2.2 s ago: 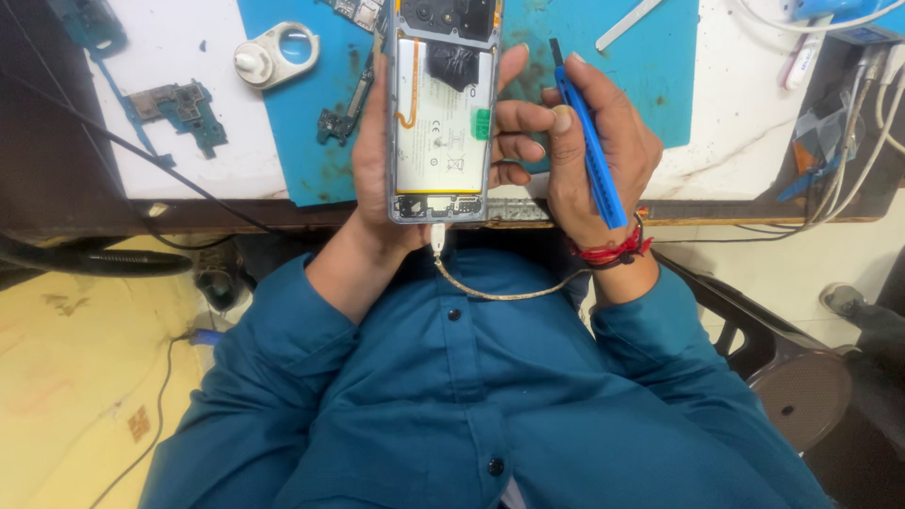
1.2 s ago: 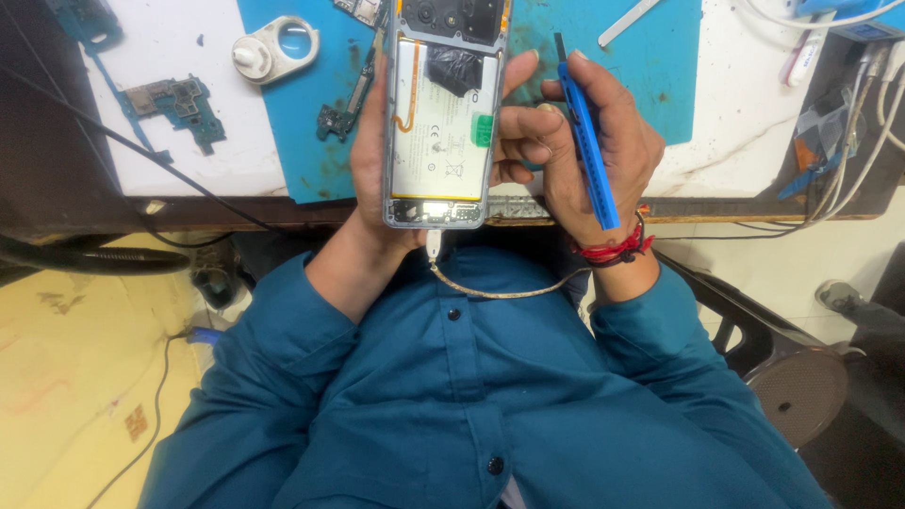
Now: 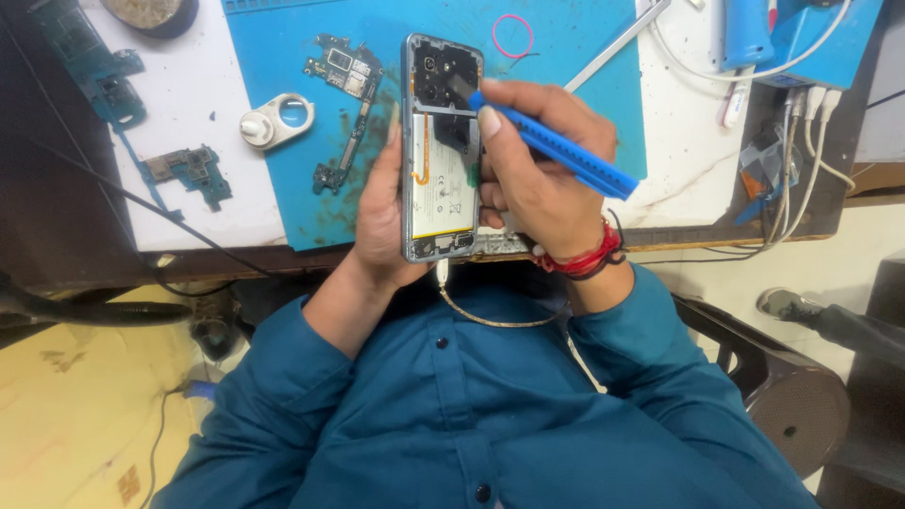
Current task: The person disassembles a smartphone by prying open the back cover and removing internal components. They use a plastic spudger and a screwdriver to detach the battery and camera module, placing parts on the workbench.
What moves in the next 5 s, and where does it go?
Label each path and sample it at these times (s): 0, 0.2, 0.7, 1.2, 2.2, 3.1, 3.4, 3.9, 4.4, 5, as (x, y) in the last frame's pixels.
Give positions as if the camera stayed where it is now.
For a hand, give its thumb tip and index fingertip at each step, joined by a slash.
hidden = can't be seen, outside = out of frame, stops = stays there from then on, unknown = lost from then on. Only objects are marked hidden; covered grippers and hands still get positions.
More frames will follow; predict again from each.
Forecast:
blue pry tool: (549, 141) (541, 117) (531, 156) (561, 139) (544, 163) (528, 127) (528, 162) (549, 163) (584, 156) (601, 117)
left hand: (391, 128)/(481, 118) (391, 126)/(490, 127) (402, 133)/(468, 113) (397, 127)/(490, 128) (397, 129)/(477, 122) (401, 130)/(481, 113) (401, 131)/(469, 110) (398, 129)/(481, 129) (396, 125)/(498, 126) (392, 132)/(493, 124)
right hand: (488, 119)/(484, 89) (480, 90)/(484, 47) (466, 132)/(471, 101) (504, 115)/(501, 84) (487, 140)/(484, 112) (467, 104)/(474, 75) (466, 139)/(472, 108) (489, 136)/(490, 107) (552, 103)/(568, 67) (552, 95)/(609, 40)

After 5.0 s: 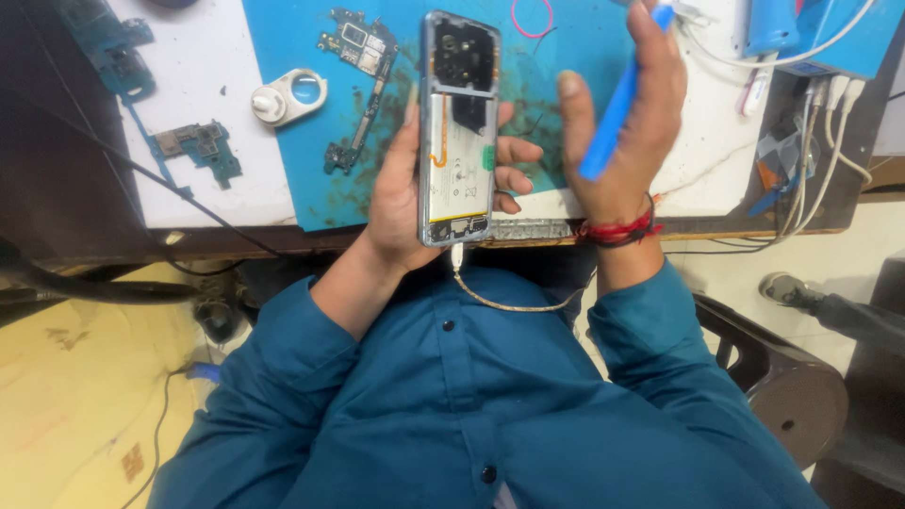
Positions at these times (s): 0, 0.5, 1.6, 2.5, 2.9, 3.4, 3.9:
opened smartphone: (460, 130) (539, 85) (534, 110) (533, 110) (532, 111) (534, 110) (513, 111)
blue pry tool: (619, 102) (633, 155) (518, 210) (572, 182) (516, 180) (549, 198) (618, 197)
white charging cable: (515, 308) hidden (689, 175) stops
left hand: (405, 113)/(507, 107) (453, 149)/(419, 67) (461, 184)/(475, 154) (458, 182)/(468, 131) (465, 175)/(461, 109) (484, 166)/(467, 76) (478, 170)/(434, 45)
right hand: (570, 78)/(632, 21) (595, 116)/(593, 93) (499, 186)/(488, 170) (544, 155)/(548, 134) (486, 168)/(492, 139) (508, 174)/(520, 145) (569, 155)/(574, 136)

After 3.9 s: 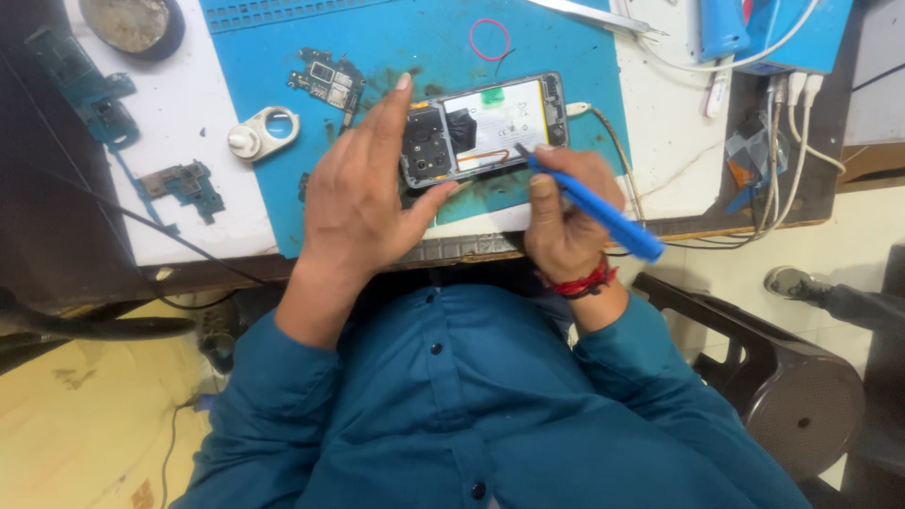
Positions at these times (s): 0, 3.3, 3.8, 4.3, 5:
blue pry tool: (591, 205) (618, 53) stops
left hand: (455, 188)/(399, 75) (457, 190)/(415, 141) (458, 193)/(417, 136) (455, 188)/(398, 112) (460, 166)/(415, 100)

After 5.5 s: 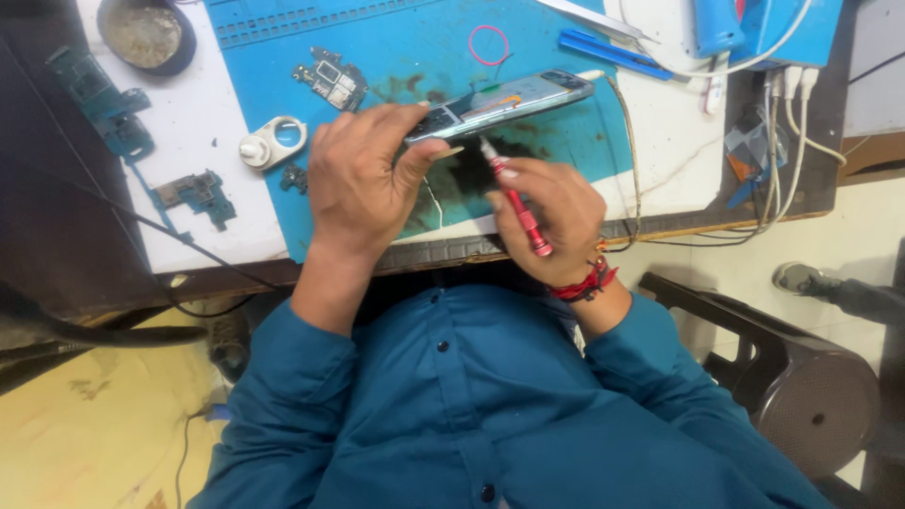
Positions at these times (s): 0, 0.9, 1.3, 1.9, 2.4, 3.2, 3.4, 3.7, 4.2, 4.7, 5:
red screwdriver: (516, 202) (566, 193) (550, 197) stops
left hand: (449, 147)/(420, 111) (452, 149)/(421, 110) (454, 152)/(422, 111) (453, 152)/(419, 111) (453, 151)/(407, 81) (452, 151)/(400, 81) (452, 152)/(401, 82) (452, 152)/(403, 81) (451, 149)/(405, 91) stops
right hand: (498, 192)/(509, 174) (547, 178)/(567, 162) (534, 182)/(554, 166) stops

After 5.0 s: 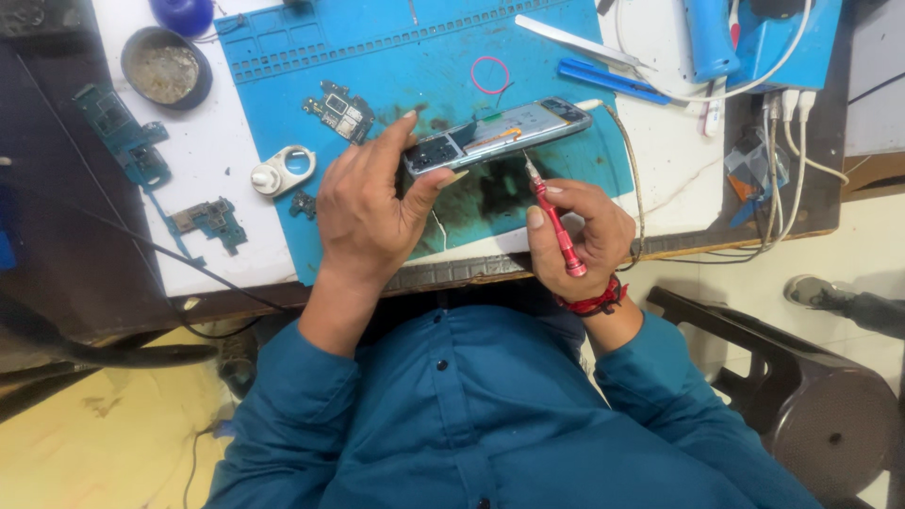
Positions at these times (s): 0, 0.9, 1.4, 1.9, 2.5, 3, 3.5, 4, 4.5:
opened smartphone: (496, 137) (497, 139) (496, 143) (498, 144) (498, 144) (497, 147) (498, 145) (490, 164) (493, 164)
red screwdriver: (553, 218) (559, 222) (563, 228) (562, 229) (562, 229) (563, 232) (565, 230) (578, 246) (577, 246)
L-shaped circuit board: (345, 119) (345, 119) (345, 119) (345, 119) (345, 119) (345, 119) (345, 119) (345, 119) (323, 113)
left hand: (454, 175)/(410, 118) (456, 175)/(410, 121) (459, 185)/(408, 122) (459, 185)/(407, 122) (458, 184)/(407, 120) (454, 181)/(406, 121) (457, 181)/(405, 118) (446, 174)/(397, 107) (410, 157)/(380, 108)
right hand: (536, 206)/(551, 189) (545, 210)/(557, 195) (549, 213)/(559, 199) (549, 213)/(560, 201) (548, 215)/(562, 201) (549, 215)/(562, 204) (553, 217)/(564, 207) (577, 230)/(570, 225) (576, 226)/(568, 224)

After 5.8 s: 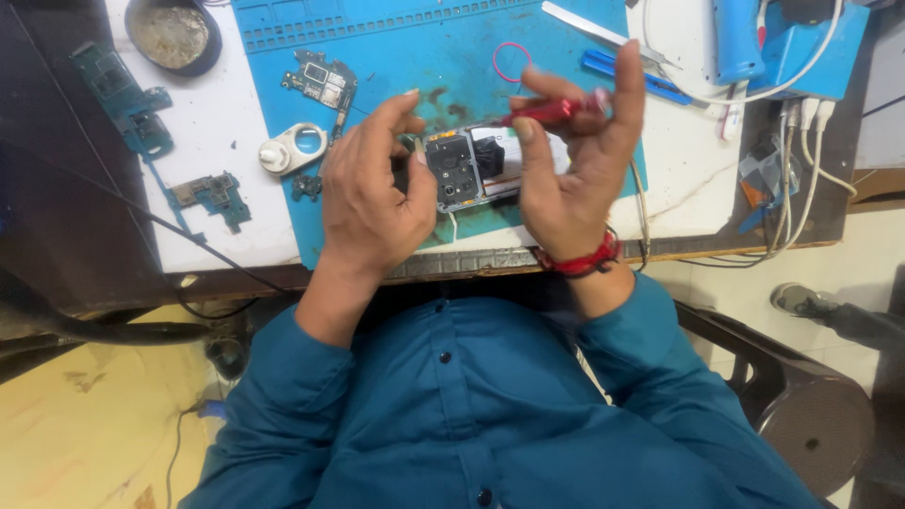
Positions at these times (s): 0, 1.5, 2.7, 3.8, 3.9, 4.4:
red screwdriver: (554, 110) hidden (458, 105) (463, 100) (470, 85) (484, 105)
left hand: (416, 158)/(412, 96) (421, 160)/(416, 102) (431, 165)/(422, 99) (449, 172)/(428, 98) (452, 170)/(429, 100) (408, 127)/(402, 137)
right hand: (524, 128)/(606, 72) (447, 102)/(431, 68) (467, 102)/(453, 67) (472, 104)/(460, 57) (481, 98)/(487, 42) (501, 107)/(523, 63)

